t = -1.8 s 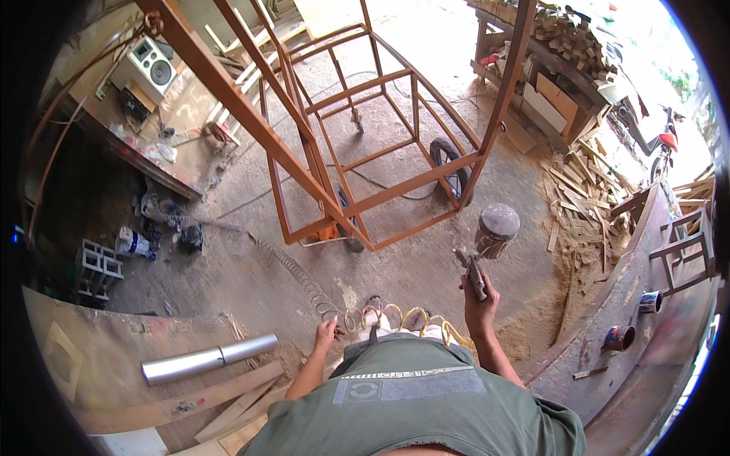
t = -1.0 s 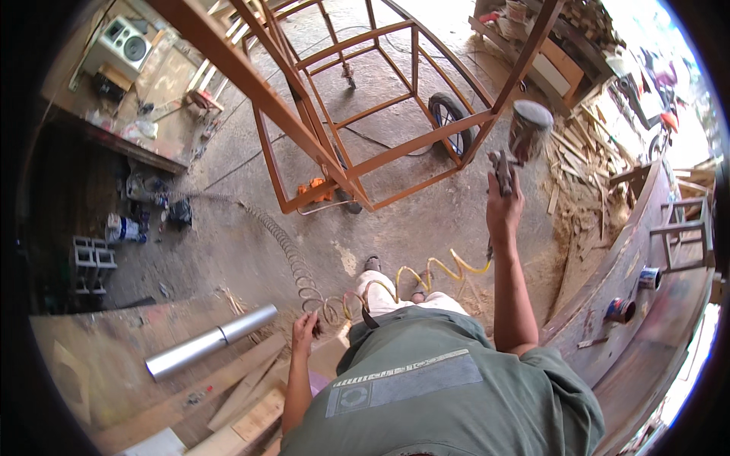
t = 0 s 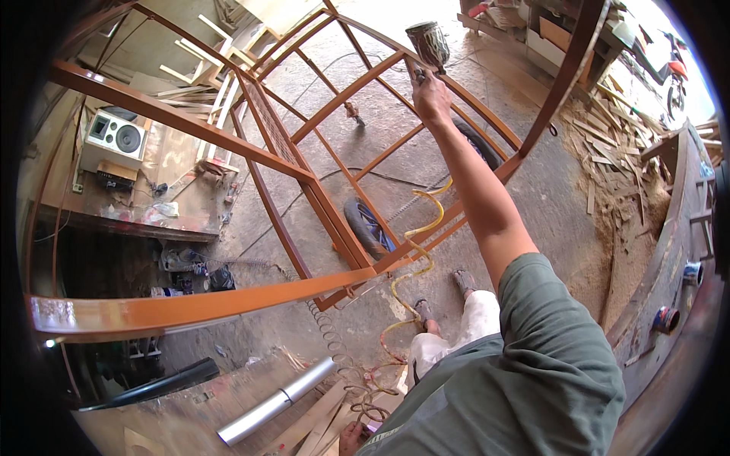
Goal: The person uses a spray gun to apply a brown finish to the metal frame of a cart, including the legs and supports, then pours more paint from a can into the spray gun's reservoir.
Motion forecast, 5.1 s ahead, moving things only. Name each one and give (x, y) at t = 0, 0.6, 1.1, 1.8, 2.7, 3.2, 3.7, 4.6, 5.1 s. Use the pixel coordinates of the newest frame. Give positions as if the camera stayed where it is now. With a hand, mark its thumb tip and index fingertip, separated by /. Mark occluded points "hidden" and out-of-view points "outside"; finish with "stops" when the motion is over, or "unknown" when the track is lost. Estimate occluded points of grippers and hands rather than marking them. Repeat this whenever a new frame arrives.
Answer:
metal spray gun with paint cup: (425, 62) (446, 63) (553, 206) (438, 388) (239, 343) (192, 280) (195, 221) (297, 252) (349, 253)
yellow coiled air hose: (401, 292) (412, 295) (420, 370) (391, 395) (302, 375) (216, 326) (174, 253) (261, 230) (305, 232)
left hand: (356, 422)/(364, 425) (359, 422)/(368, 421) (343, 421)/(349, 424) (345, 420)/(351, 421) (288, 398)/(293, 399) (199, 347)/(203, 348) (152, 255)/(156, 254) (242, 209)/(245, 207) (283, 218)/(285, 216)
right hand: (414, 83)/(422, 78) (433, 83)/(441, 75) (531, 231)/(544, 214) (430, 408)/(431, 391) (254, 360)/(244, 347) (198, 296)/(193, 284) (193, 240)/(194, 230) (287, 247)/(294, 249) (343, 248)/(349, 250)

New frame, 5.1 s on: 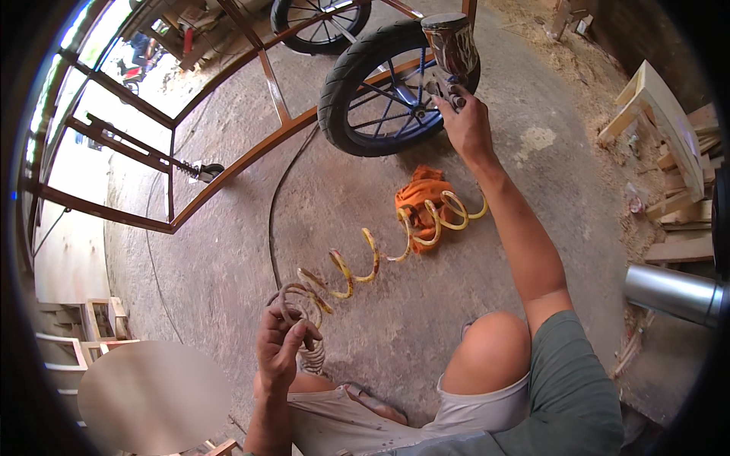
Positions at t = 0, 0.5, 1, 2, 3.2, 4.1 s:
metal spray gun with paint cup: (448, 74) (397, 107) (387, 110) (432, 69) (478, 85) (468, 86)
yellow coiled air hose: (371, 253) (377, 263) (372, 260) (388, 261) (409, 249) (374, 267)
left hand: (300, 326)/(297, 316) (335, 327)/(328, 316) (342, 326)/(334, 315) (344, 330)/(337, 317) (363, 326)/(353, 316) (362, 348)/(352, 326)
right hand: (435, 98)/(442, 91) (388, 137)/(392, 127) (376, 139)/(381, 127) (423, 95)/(429, 87) (460, 104)/(468, 101) (448, 104)/(455, 101)

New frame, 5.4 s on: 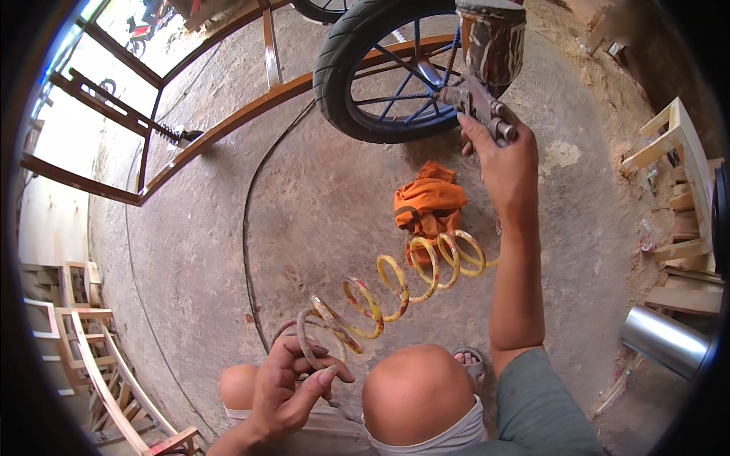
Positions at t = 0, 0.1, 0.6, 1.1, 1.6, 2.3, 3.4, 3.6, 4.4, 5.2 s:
metal spray gun with paint cup: (486, 82) (484, 93) (418, 121) (448, 108) (445, 144) (281, 138) (259, 127) (267, 105) (206, 155) (80, 208)
yellow coiled air hose: (391, 287) (392, 291) (366, 270) (369, 267) (368, 280) (242, 306) (229, 238) (237, 232) (202, 266) (115, 304)
left hand: (327, 371)/(317, 350) (327, 369)/(315, 348) (318, 346)/(306, 332) (325, 334)/(312, 322) (303, 323)/(297, 305) (168, 297)/(169, 295) (199, 312)/(183, 314) unknown
right hand: (464, 115)/(468, 111) (461, 128)/(463, 121) (405, 155)/(413, 136) (432, 145)/(443, 124) (436, 198)/(443, 170) (268, 189)/(281, 159) (247, 142)/(271, 128) (255, 126)/(281, 113) (204, 188)/(214, 177) (94, 239)/(87, 217)

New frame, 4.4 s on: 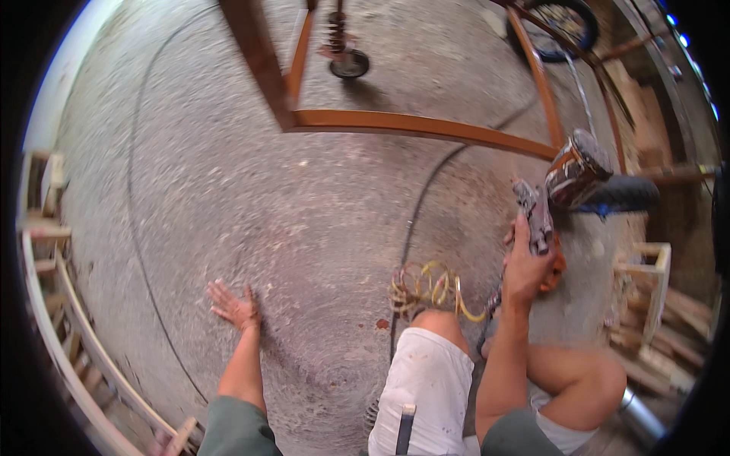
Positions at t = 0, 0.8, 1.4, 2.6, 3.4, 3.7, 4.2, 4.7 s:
metal spray gun with paint cup: (553, 198) (504, 173) (463, 248) (654, 278) (652, 234) (669, 229) (660, 215) (658, 212)
yellow coiled air hose: (428, 286) (390, 412) (429, 386) (613, 330) (573, 277) (546, 282) (565, 284) (570, 287)
right hand: (520, 219)/(525, 209) (415, 294)/(450, 207) (442, 306)/(452, 264) (645, 287)/(648, 279) (646, 246)/(646, 236) (660, 238)/(662, 230) (650, 226)/(652, 220) (650, 223)/(652, 216)

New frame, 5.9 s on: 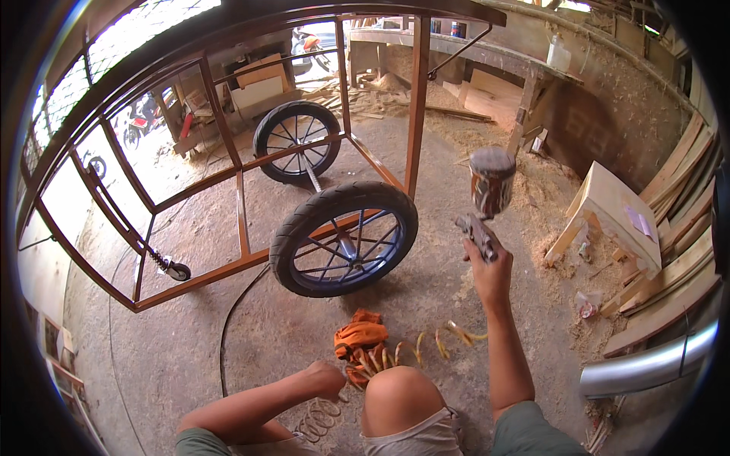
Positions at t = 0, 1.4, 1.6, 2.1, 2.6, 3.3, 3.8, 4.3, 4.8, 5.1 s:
metal spray gun with paint cup: (485, 214) (549, 111) (487, 105) (259, 198) (201, 292) (203, 317) (256, 226) (544, 105) (558, 108) (491, 101)
yellow coiled air hose: (415, 350) (402, 315) (392, 321) (362, 346) (343, 375) (331, 386) (340, 366) (388, 317) (380, 303) (330, 330)
left hand: (335, 402)/(336, 390) (339, 393)/(338, 392) (347, 392)/(350, 388) (385, 408)/(392, 388) (388, 438)/(397, 426) (379, 451)/(385, 446) (327, 436)/(328, 434) (318, 414)/(315, 413) (301, 399)/(298, 394) (263, 424)/(259, 420)
right hand: (468, 243)/(475, 224) (519, 121)/(523, 115) (463, 137)/(467, 116) (273, 257)/(279, 212) (220, 341)/(213, 318) (222, 356)/(214, 342) (254, 293)/(256, 256) (515, 123)/(515, 114) (530, 115)/(527, 113) (454, 126)/(456, 119)

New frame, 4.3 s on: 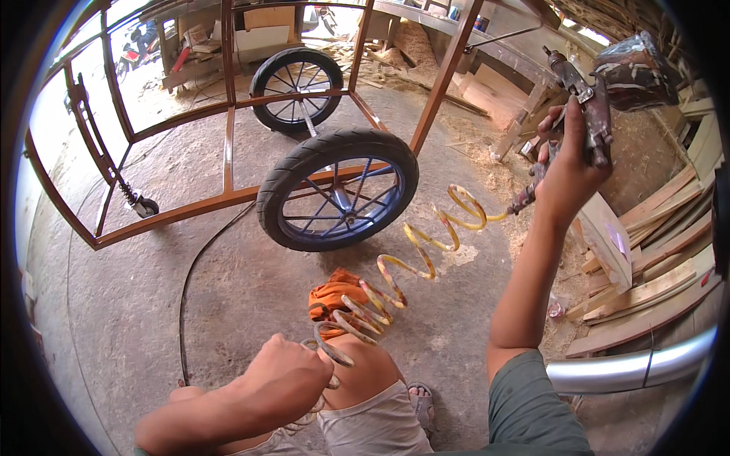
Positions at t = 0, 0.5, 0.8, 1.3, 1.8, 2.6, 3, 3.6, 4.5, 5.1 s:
metal spray gun with paint cup: (598, 97) (597, 107) (576, 75) outside (62, 81) hidden hidden hidden hidden (148, 162)
yellow coiled air hose: (399, 271) (393, 254) (333, 280) (246, 322) (186, 335) (96, 370) (85, 360) (85, 361) (139, 348) (271, 335)
left hand: (309, 381)/(305, 379) (292, 361)/(287, 355) (243, 392)/(237, 387) (218, 428)/(217, 423) (216, 446)/(214, 437) outside (147, 446)/outside (144, 447)/outside (191, 454)/(187, 442) (232, 391)/(232, 380)
right hand: (574, 102)/(570, 97) (573, 104)/(568, 103) (545, 82)/(538, 79) (292, 39)/(319, 30) (61, 145)/(83, 122) unknown

